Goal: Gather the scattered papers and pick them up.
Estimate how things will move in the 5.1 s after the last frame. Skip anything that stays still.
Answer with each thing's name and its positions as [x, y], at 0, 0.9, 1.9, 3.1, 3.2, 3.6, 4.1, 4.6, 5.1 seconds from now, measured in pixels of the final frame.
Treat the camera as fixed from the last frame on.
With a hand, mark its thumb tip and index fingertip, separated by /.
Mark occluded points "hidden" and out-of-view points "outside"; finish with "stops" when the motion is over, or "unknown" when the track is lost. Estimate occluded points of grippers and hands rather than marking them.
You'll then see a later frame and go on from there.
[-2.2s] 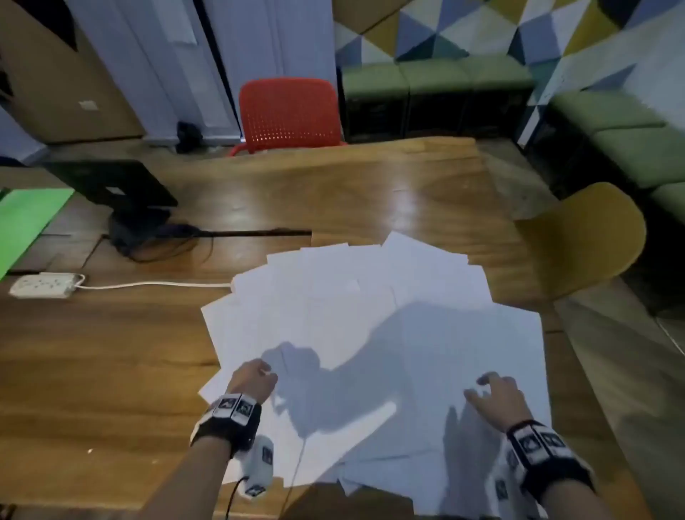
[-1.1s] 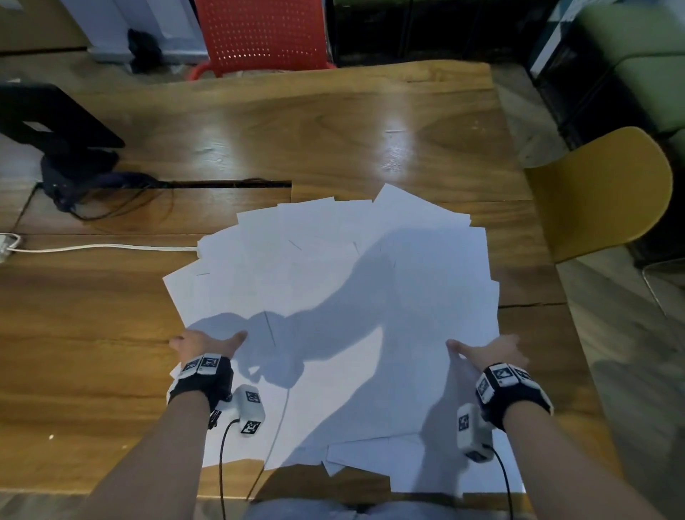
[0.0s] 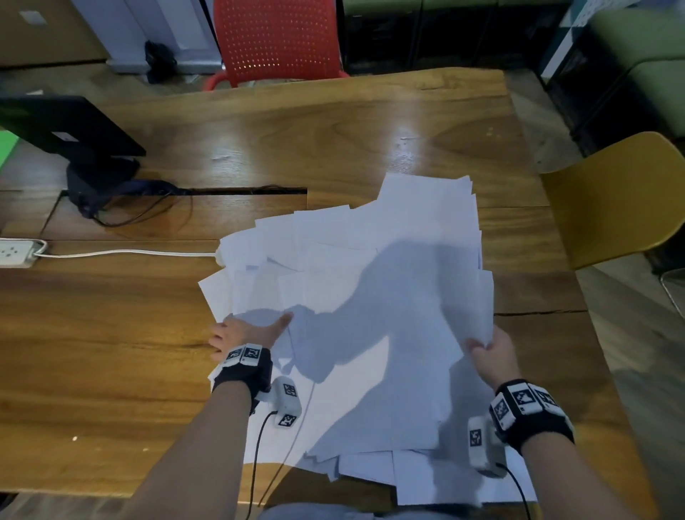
stack of white papers: [364, 332] [379, 332] [408, 260] [352, 340] [353, 340] [373, 338] [377, 339] [380, 283] [426, 128]
left hand: [292, 313]/[230, 328] [304, 333]/[240, 308] [284, 333]/[228, 290] [315, 325]/[285, 322] [318, 325]/[288, 326] [331, 333]/[318, 325] [341, 326]/[330, 315] [320, 307]/[303, 308] [322, 237]/[312, 215]
right hand: [471, 348]/[473, 334] [492, 354]/[488, 340] [594, 239]/[626, 209] [399, 335]/[439, 326] [395, 340]/[435, 327] [404, 343]/[425, 327] [408, 333]/[439, 320] [418, 317]/[426, 321] [474, 222]/[485, 201]

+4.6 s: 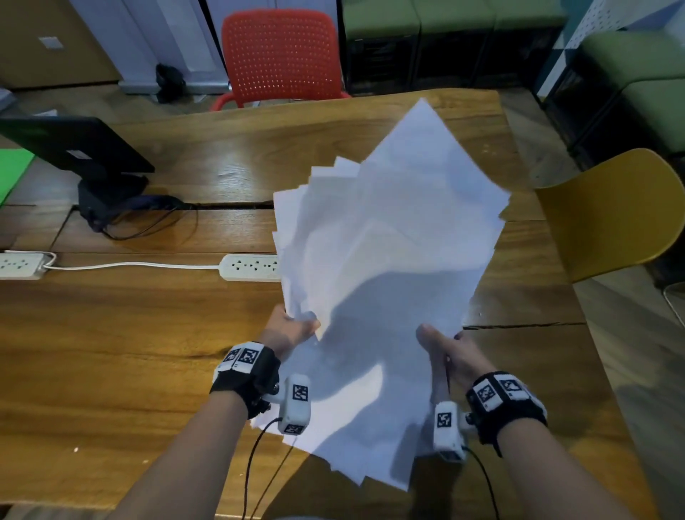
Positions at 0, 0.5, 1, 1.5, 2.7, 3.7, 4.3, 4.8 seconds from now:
stack of white papers: [380, 295] [420, 148] [471, 147] [426, 167] [407, 208] [416, 211] [403, 215] [425, 208]
left hand: [321, 318]/[304, 320] [322, 250]/[313, 229] [334, 226]/[329, 227] [305, 230]/[305, 218] [340, 253]/[325, 233] [312, 237]/[305, 215] [329, 233]/[315, 215] [323, 262]/[316, 261]
right hand: [417, 329]/[425, 333] [469, 236]/[479, 215] [463, 218]/[479, 210] [469, 228]/[471, 218] [462, 249]/[472, 224] [449, 267]/[453, 255] [443, 256]/[442, 247] [433, 277]/[436, 281]

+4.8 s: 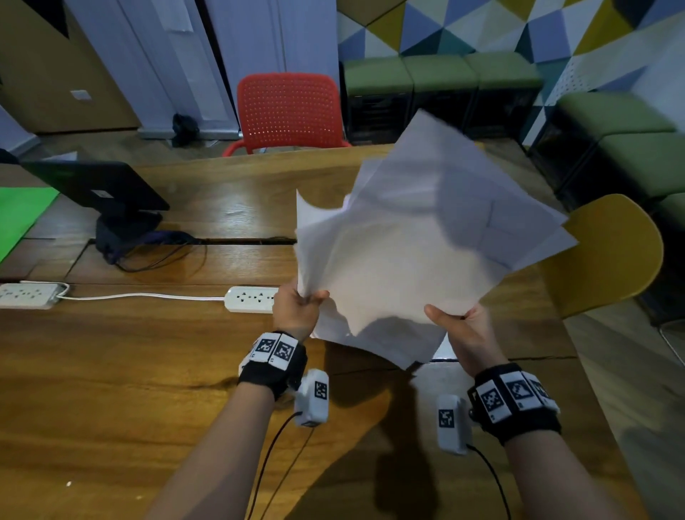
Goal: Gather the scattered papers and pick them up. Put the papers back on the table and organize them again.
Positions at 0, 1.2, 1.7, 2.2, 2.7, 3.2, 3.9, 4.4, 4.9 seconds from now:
stack of white papers: [417, 244] [351, 205] [339, 340] [291, 284] [320, 361] [354, 368] [342, 370] [344, 381] [338, 388]
single white paper sheet: hidden hidden [403, 223] [403, 223] [403, 223] [403, 223] [413, 219] [469, 265] [477, 308]
left hand: [324, 293]/[318, 293] [298, 248]/[286, 259] [284, 334]/[265, 333] [244, 303]/[219, 314] [273, 342]/[253, 338] [301, 347]/[279, 346] [306, 351]/[287, 345] [297, 357]/[281, 350] [288, 364]/[282, 355]
right hand: [426, 308]/[429, 312] [427, 319]/[426, 297] [422, 403]/[422, 369] [446, 392]/[446, 385] [447, 253]/[447, 232] [416, 307]/[419, 297] [424, 284]/[433, 258] [462, 335]/[472, 332] [468, 368]/[476, 368]

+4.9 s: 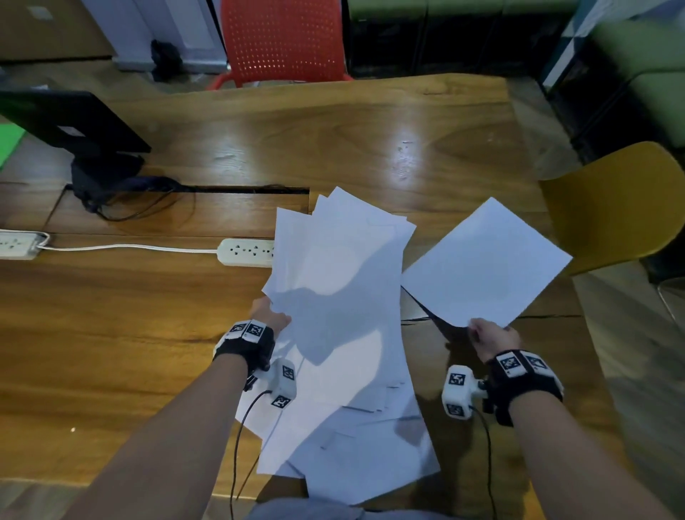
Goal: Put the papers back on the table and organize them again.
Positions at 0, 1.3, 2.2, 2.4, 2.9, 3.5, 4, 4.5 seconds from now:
stack of white papers: [337, 343] [348, 336] [414, 178] [443, 106] [425, 147] [458, 154] [408, 243] [377, 374]
left hand: [285, 320]/[280, 310] [314, 301]/[301, 308] [338, 235]/[323, 265] [363, 187]/[347, 177] [340, 186]/[326, 178] [349, 227]/[337, 203] [338, 265]/[339, 239] [332, 331]/[327, 328]
right hand: [471, 327]/[479, 326] [390, 365]/[393, 360] [430, 254]/[434, 238] [448, 206]/[461, 191] [457, 196]/[471, 186] [491, 210]/[505, 205] [459, 258]/[473, 273] [420, 342]/[430, 344]

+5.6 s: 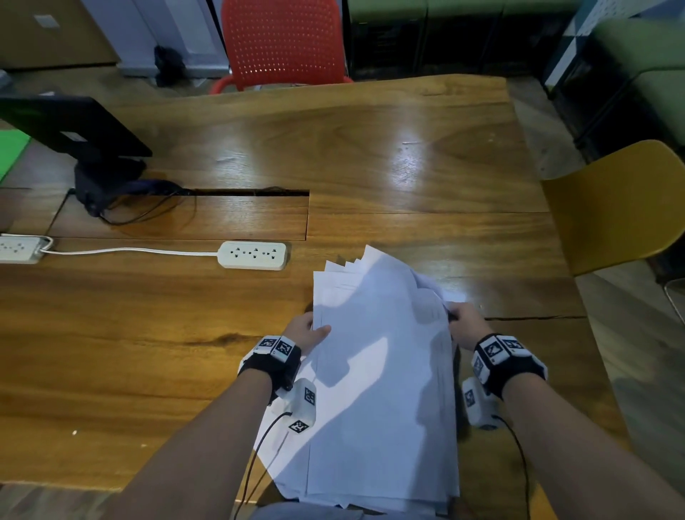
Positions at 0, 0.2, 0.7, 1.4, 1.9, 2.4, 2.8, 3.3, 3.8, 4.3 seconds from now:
stack of white papers: [377, 381] [377, 383] [375, 347] [394, 219] [402, 231] [404, 237] [393, 190] [407, 197] [396, 208] [390, 230]
left hand: [329, 326]/[329, 322] [319, 317]/[325, 328] [342, 299]/[342, 289] [326, 230]/[323, 192] [338, 248]/[333, 247] [352, 271]/[339, 271] [346, 236]/[327, 217] [345, 227]/[328, 208] [335, 214]/[324, 188] [340, 218]/[323, 193]
right hand: [446, 327]/[429, 324] [470, 331]/[449, 337] [446, 297]/[460, 297] [435, 243]/[441, 225] [431, 249]/[433, 233] [432, 248]/[431, 244] [463, 228]/[452, 224] [447, 236]/[454, 219] [439, 227]/[448, 210] [425, 242]/[434, 226]

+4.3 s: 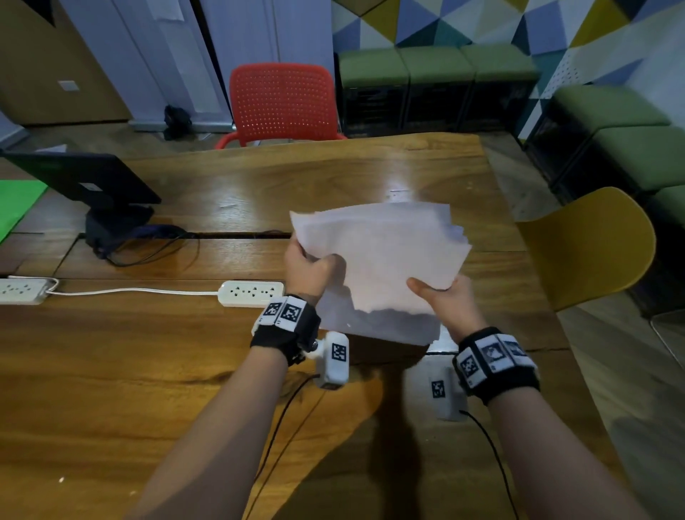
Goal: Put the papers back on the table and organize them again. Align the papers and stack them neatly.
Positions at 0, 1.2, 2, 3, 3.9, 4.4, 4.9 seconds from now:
stack of white papers: [380, 268] [375, 301] [382, 321] [372, 323] [368, 222] [334, 335] [357, 349]
left hand: [335, 258]/[319, 236] [326, 287]/[325, 292] [278, 321]/[284, 300] [295, 328]/[294, 311] [276, 293]/[284, 287] unknown
right hand: [411, 279]/[419, 264] [460, 276]/[491, 225] [451, 328]/[460, 305] [449, 334]/[453, 325] [423, 336]/[441, 287] [401, 336]/[395, 341] [454, 364]/[450, 355]

